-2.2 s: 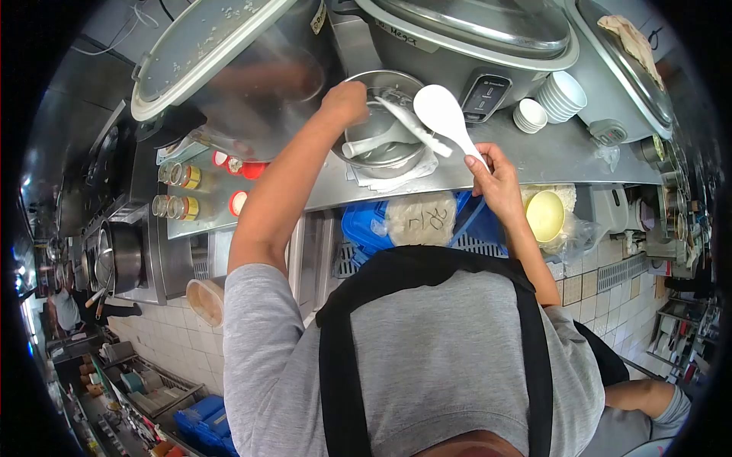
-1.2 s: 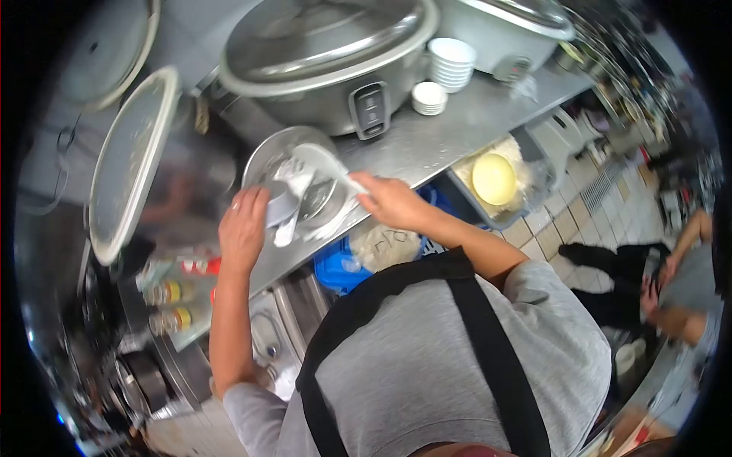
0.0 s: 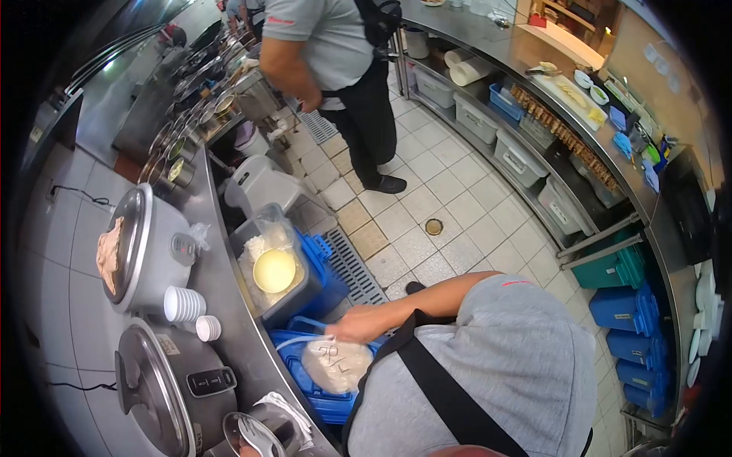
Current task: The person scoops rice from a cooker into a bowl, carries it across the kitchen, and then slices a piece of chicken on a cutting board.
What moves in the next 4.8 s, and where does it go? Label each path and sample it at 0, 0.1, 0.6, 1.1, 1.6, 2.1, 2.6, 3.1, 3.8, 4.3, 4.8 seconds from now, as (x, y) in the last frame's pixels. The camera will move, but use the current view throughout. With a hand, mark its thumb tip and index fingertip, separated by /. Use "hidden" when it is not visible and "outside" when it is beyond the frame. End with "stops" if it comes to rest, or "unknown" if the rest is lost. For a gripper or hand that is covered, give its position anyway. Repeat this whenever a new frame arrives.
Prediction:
white rice paddle: (302, 339) (330, 302) (493, 136) (532, 60) (537, 35) (477, 8) outside (474, 9) (603, 77) (622, 99) (620, 103)
small round metal bowl: hidden hidden hidden (456, 2) (456, 2) (456, 2) (457, 1) (474, 20) (606, 95) (621, 115) (619, 120)
white square plate of shredded meat: hidden hidden hidden outside outside outside outside (436, 5) (507, 31) (535, 40) (544, 43)
left hand: (237, 443)/(227, 441) (236, 444)/(225, 442) (383, 301)/(377, 295) (438, 173)/(436, 172) (473, 36)/(473, 37) (429, 3)/(429, 4) (426, 2)/(426, 5) (426, 9)/(427, 11) (496, 30)/(496, 34) (523, 41)/(524, 43) (536, 46)/(537, 48)
right hand: (341, 342)/(339, 335) (365, 313)/(363, 307) (499, 171)/(493, 168) (533, 91)/(531, 89) (540, 60)/(540, 60) (477, 24)/(477, 25) (457, 6)/(458, 3) (477, 25)/(479, 24) (600, 104)/(604, 106) (614, 124)/(617, 125) (611, 128)/(615, 130)

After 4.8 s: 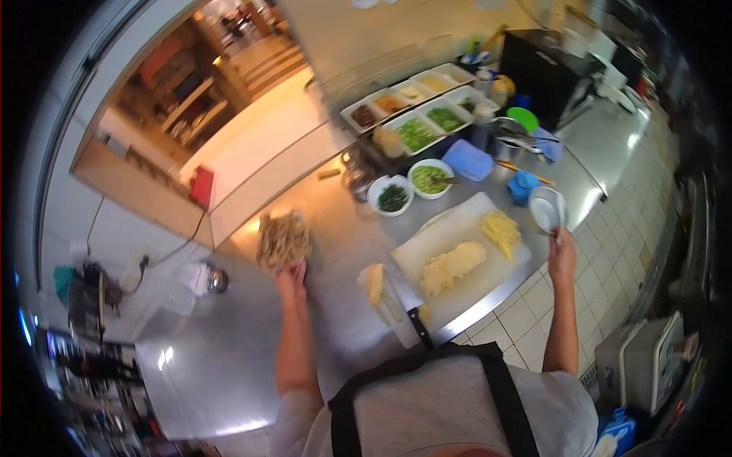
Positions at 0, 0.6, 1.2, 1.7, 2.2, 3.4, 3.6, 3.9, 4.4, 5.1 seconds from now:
white rice paddle: (559, 213) (569, 250) (552, 282) (562, 311) (581, 214) (588, 167) stops
small round metal bowl: (548, 210) (547, 245) (534, 270) (556, 302) (575, 221) (575, 165) stops
white square plate of shredded meat: (284, 241) (273, 180) (277, 180) (277, 176) (279, 216) (558, 206) (570, 204) stops
left hand: (289, 259)/(288, 254) (288, 199)/(284, 195) (291, 202)/(295, 201) (286, 184)/(288, 184) (268, 227)/(270, 224) (532, 206)/(524, 201) (540, 218)/(526, 175) (544, 235)/(549, 179) (550, 222)/(544, 174) (551, 221)/(538, 175)
right hand: (553, 236)/(556, 231) (554, 271)/(558, 265) (541, 305)/(546, 297) (555, 336)/(564, 328) (579, 242)/(583, 238) (590, 184)/(587, 162) (582, 221)/(575, 177) (574, 230)/(571, 182) (571, 227)/(569, 183) (567, 224)/(568, 185)

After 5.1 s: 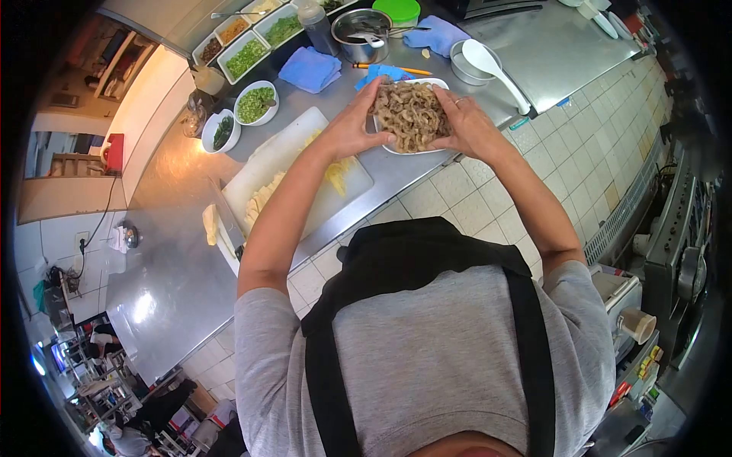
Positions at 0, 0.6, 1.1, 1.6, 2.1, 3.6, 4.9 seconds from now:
crumpled bright blue gloves: (382, 75) (382, 75) (382, 75) (382, 75) (382, 75) (432, 200) (478, 90)
left hand: (394, 141)/(378, 77) (409, 149)/(406, 78) (399, 157)/(400, 79) (408, 150)/(402, 78) (368, 95)/(352, 58) (407, 165)/(404, 157) (379, 125)/(382, 121)
right hand: (435, 143)/(436, 88) (433, 144)/(434, 90) (431, 147)/(434, 88) (431, 150)/(433, 91) (436, 140)/(451, 84) (443, 192)/(437, 176) (487, 99)/(490, 87)

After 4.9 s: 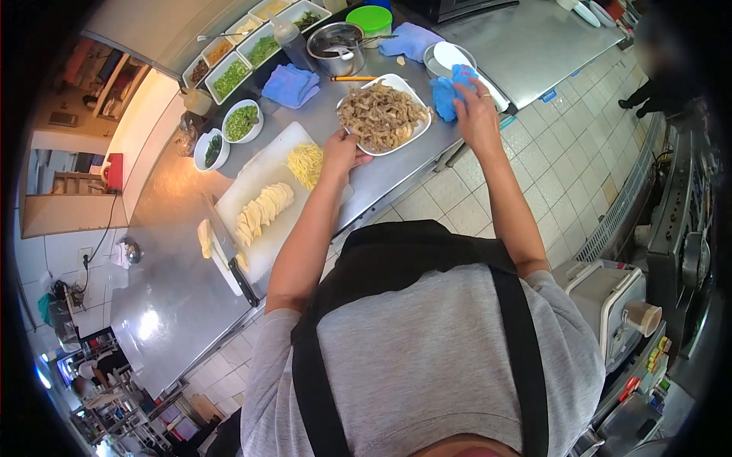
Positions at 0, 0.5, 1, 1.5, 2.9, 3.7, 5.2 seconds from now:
white square plate of shredded meat: (384, 115) (382, 115) (380, 115) (214, 204) (176, 267) (177, 250) (140, 155)
wooden clothespin: hidden hidden hidden hidden hidden (200, 194) (135, 139)
left hand: (356, 135)/(359, 130) (359, 137)/(362, 132) (356, 139)/(358, 134) (200, 242)/(204, 231) (178, 292)/(176, 288) (171, 276)/(172, 268) (178, 264)/(162, 258)
right hand: (458, 99)/(460, 86) (427, 115)/(430, 111) (442, 112)/(446, 105) (445, 115)/(444, 99) (171, 160)/(174, 155) (149, 235)/(146, 220) (272, 228)/(271, 204)

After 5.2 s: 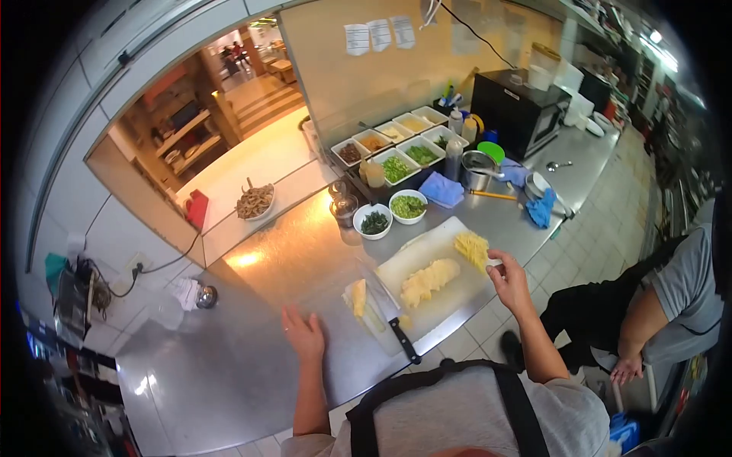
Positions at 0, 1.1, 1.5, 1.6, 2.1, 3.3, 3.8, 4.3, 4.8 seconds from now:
paper order ticket: (403, 32) (403, 32) (405, 32) (409, 29) (400, 195) (177, 279) (186, 294) stops
left hand: (310, 317)/(288, 305) (345, 343)/(325, 343) (345, 343)/(324, 341) (343, 345)/(321, 344) (421, 235)/(399, 218) (171, 282)/(162, 278) (194, 281)/(179, 282) (234, 301)/(224, 290) (500, 321)/(499, 312)
right hand: (489, 269)/(492, 251) (420, 53)/(427, 52) (409, 36)/(408, 37) (413, 32)/(411, 34) (417, 191)/(407, 191) (477, 259)/(478, 257) (468, 258)/(469, 254) (497, 283)/(499, 278) (564, 372)/(568, 367)

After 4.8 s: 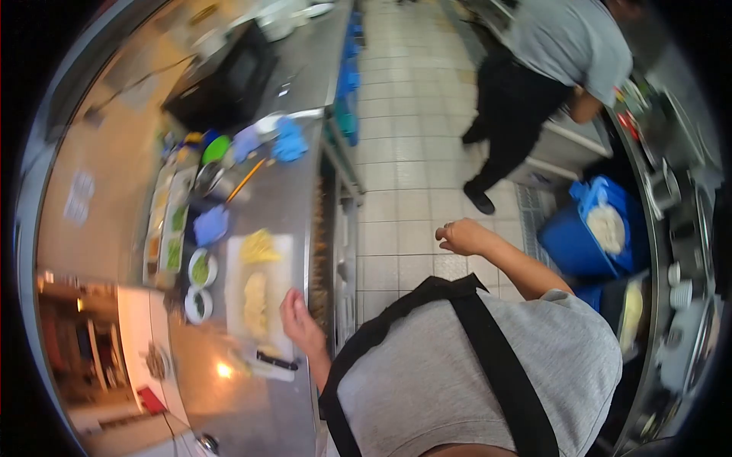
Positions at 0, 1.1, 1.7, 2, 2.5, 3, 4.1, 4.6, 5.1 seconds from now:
white rice paddle: (278, 120) (278, 120) (286, 117) (311, 125) (369, 115) (431, 208) (507, 323) (505, 347) (491, 340)
small round metal bowl: (269, 128) (269, 128) (269, 128) (269, 128) (276, 127) (351, 166) (482, 261) (500, 290) (503, 279)
crumpled bright blue gloves: (288, 139) (288, 139) (290, 135) (260, 167) (253, 185) stops
left hand: (298, 304)/(294, 294) (336, 207)/(333, 193) (294, 143)/(293, 133) (266, 163)/(259, 156) (272, 138)/(272, 137) (336, 173)/(338, 170) (467, 258)/(471, 249) (495, 268)/(498, 272) (500, 258)/(501, 267)
right hand: (443, 247)/(444, 237) (447, 224)/(447, 215) (314, 115)/(308, 102) (302, 121)/(294, 111) (370, 96)/(365, 99) (416, 211)/(411, 214) (498, 342)/(499, 343) (496, 364)/(497, 366) (482, 358)/(482, 360)

